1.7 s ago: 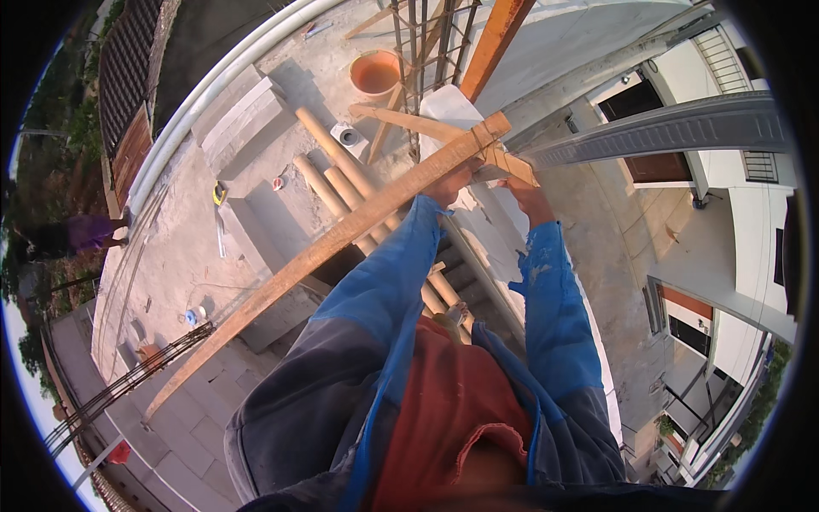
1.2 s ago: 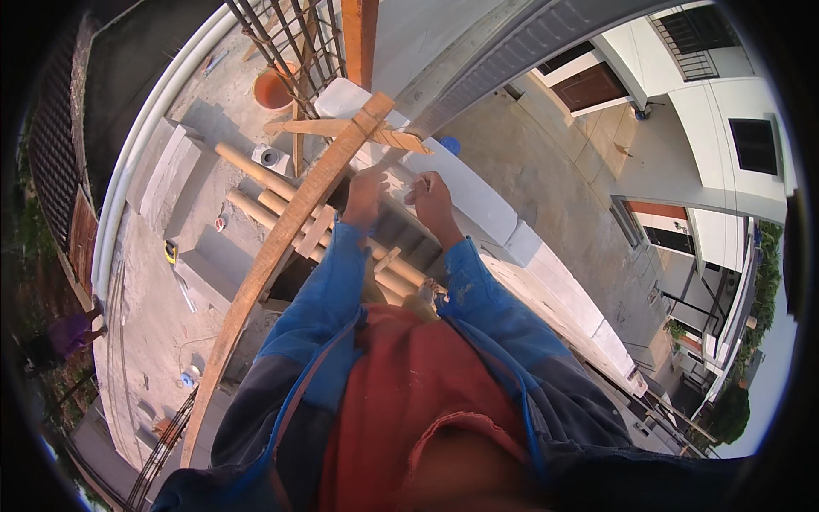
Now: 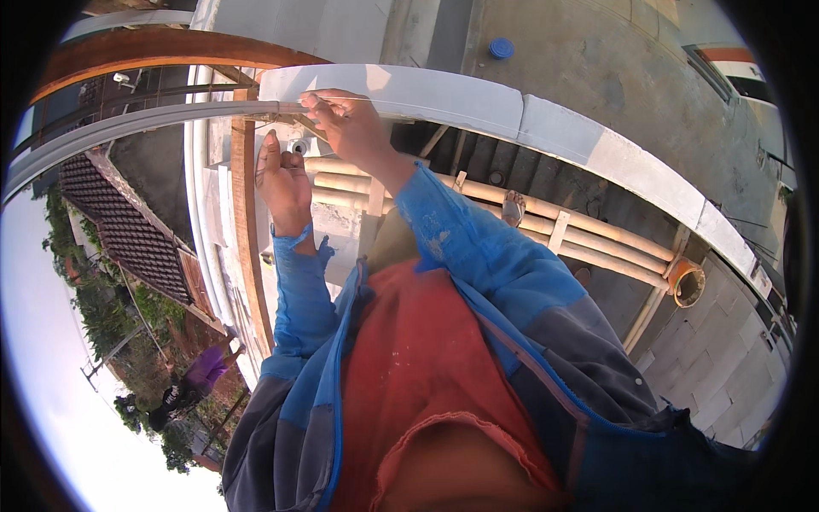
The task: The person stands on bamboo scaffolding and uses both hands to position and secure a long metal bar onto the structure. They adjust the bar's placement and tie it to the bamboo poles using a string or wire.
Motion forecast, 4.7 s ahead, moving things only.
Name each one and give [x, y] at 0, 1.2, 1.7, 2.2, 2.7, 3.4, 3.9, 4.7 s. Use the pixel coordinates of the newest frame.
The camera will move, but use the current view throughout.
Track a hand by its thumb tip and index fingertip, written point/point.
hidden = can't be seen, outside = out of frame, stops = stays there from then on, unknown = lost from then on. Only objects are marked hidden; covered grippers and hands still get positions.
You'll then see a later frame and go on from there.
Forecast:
thin white string: [352, 97] [348, 94] [347, 99] [346, 104] [338, 99] [320, 75] [319, 66] [355, 128]
left hand: [269, 139]/[274, 132] [259, 140]/[262, 132] [266, 145]/[273, 131] [267, 145]/[273, 135] [283, 130]/[290, 125] [213, 107]/[235, 98] [223, 73]/[236, 84] [225, 118]/[231, 121]
right hand: [307, 101]/[303, 102] [298, 101]/[288, 97] [287, 82]/[279, 76] [295, 107]/[290, 102] [297, 96]/[293, 95] [254, 71]/[254, 73] [253, 64]/[254, 65] [296, 115]/[289, 103]

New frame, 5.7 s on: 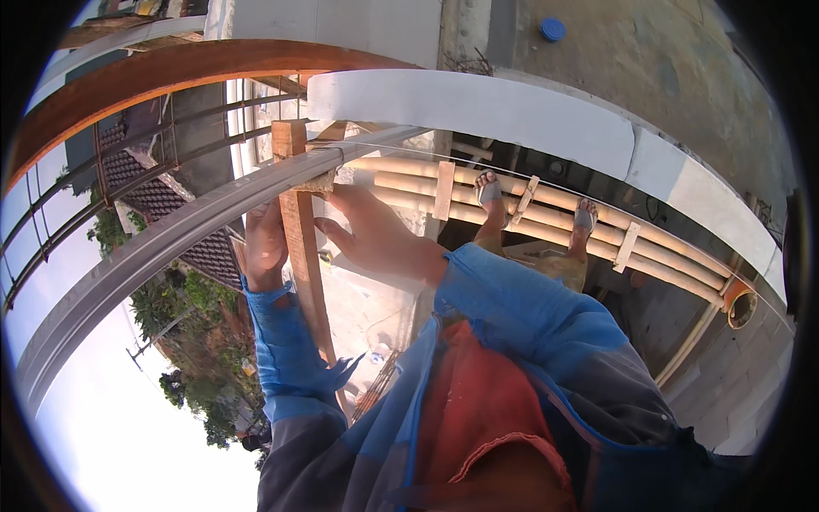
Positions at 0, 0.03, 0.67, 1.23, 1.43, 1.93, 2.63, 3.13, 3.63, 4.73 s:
thin white string: [454, 159] [454, 158] [489, 144] [485, 144] [493, 156] [530, 164] [411, 60] [385, 67] [398, 97] [308, 146]
left hand: [273, 192]/[288, 179] [276, 196]/[292, 182] [291, 201]/[320, 191] [318, 200]/[334, 191] [325, 183]/[354, 174] [332, 170]/[349, 158] [351, 106]/[357, 90] [361, 101]/[365, 95] [347, 133]/[347, 120] [305, 160]/[300, 139]
right hand: [328, 222]/[320, 192] [322, 224]/[314, 192] [332, 229]/[337, 200] [355, 220]/[354, 216] [392, 201]/[389, 197] [406, 152]/[422, 145] [352, 85]/[380, 55] [343, 88]/[358, 51] [377, 96]/[356, 72] [295, 161]/[298, 152]

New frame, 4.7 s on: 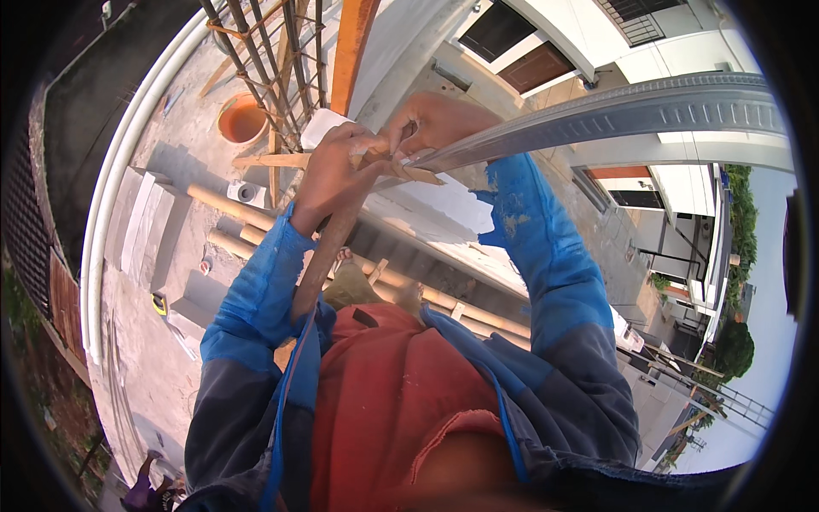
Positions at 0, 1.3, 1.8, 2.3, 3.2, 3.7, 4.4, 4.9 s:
thin white string: [403, 154] [409, 140] [411, 141] [410, 147] [406, 150] [399, 158] [424, 159] [455, 195]
left hand: [379, 160]/[381, 146] [394, 162]/[401, 153] [390, 163]/[405, 147] [368, 147]/[364, 138] [368, 147]/[360, 124] [395, 165]/[369, 133] [390, 170]/[392, 166] [392, 197]/[388, 169]
right hand: [404, 156]/[400, 153] [409, 141]/[389, 139] [405, 145]/[394, 140] [406, 141]/[407, 137] [394, 151]/[393, 148] [397, 156]/[393, 155] [434, 137]/[431, 126] [469, 217]/[464, 211]

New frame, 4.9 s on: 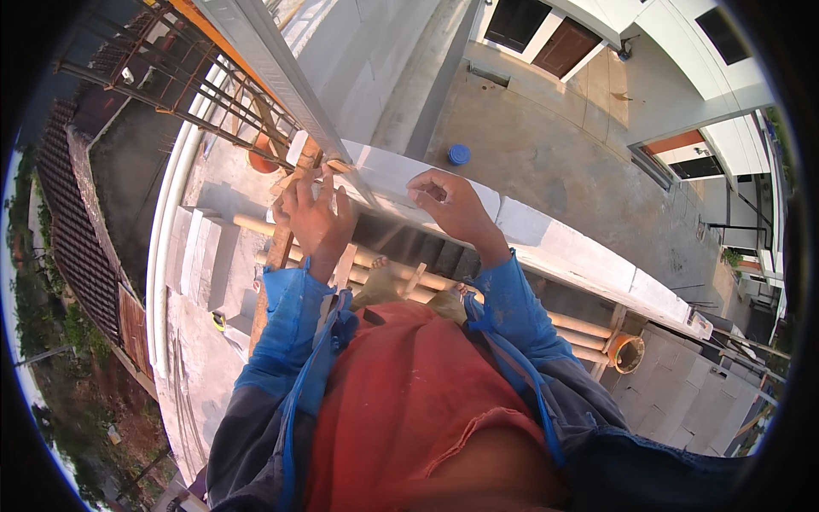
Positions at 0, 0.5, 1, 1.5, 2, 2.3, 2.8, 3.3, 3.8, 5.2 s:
thin white string: [416, 179] [452, 183] stops
left hand: [341, 192]/[328, 168] [365, 190]/[316, 166] [355, 195]/[314, 169] [386, 340]/[382, 323] [395, 318]/[387, 309] [380, 320]/[373, 316] [369, 374]/[363, 372] [412, 368]/[406, 367] [423, 400]/[414, 397] [645, 489]/[649, 437]
right hand: [412, 196]/[412, 191] [441, 304]/[439, 299] [512, 288]/[511, 284] [515, 347]/[516, 351] [508, 276]/[506, 272] [495, 259]/[491, 241] [495, 230]/[489, 199] [490, 229]/[482, 197] [484, 232]/[478, 201] [562, 281]/[569, 253]

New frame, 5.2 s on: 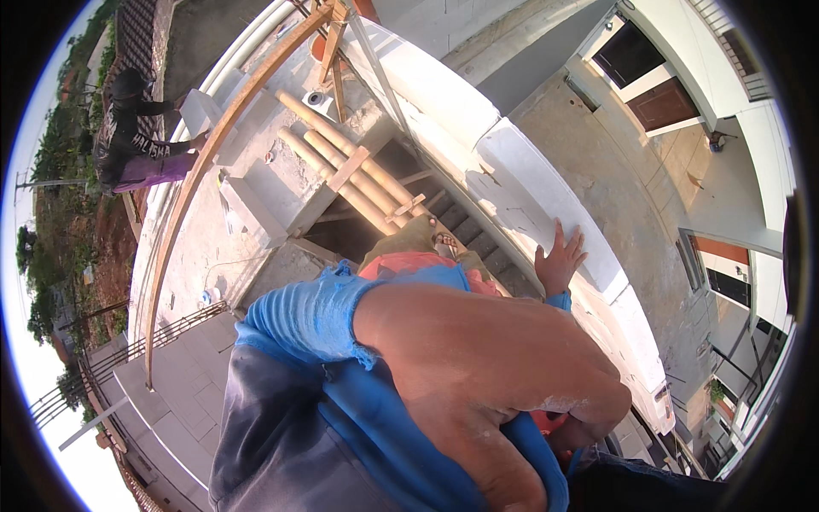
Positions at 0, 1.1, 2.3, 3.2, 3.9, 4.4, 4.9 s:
hammer with red-trimmed handle: hidden [661, 405] [661, 405] [661, 405] [646, 443] [652, 438] [651, 434]
left hand: outside/[545, 428] [545, 204]/[561, 180] [632, 372]/[639, 364] [652, 398]/[660, 391] [665, 403]/[667, 391] stops
right hand: [542, 249]/[560, 220] [439, 349]/[442, 352] [549, 423]/[553, 419] [621, 439]/[633, 437] [637, 457]/[638, 456] [648, 451]/[648, 450] [646, 449]/[645, 449]

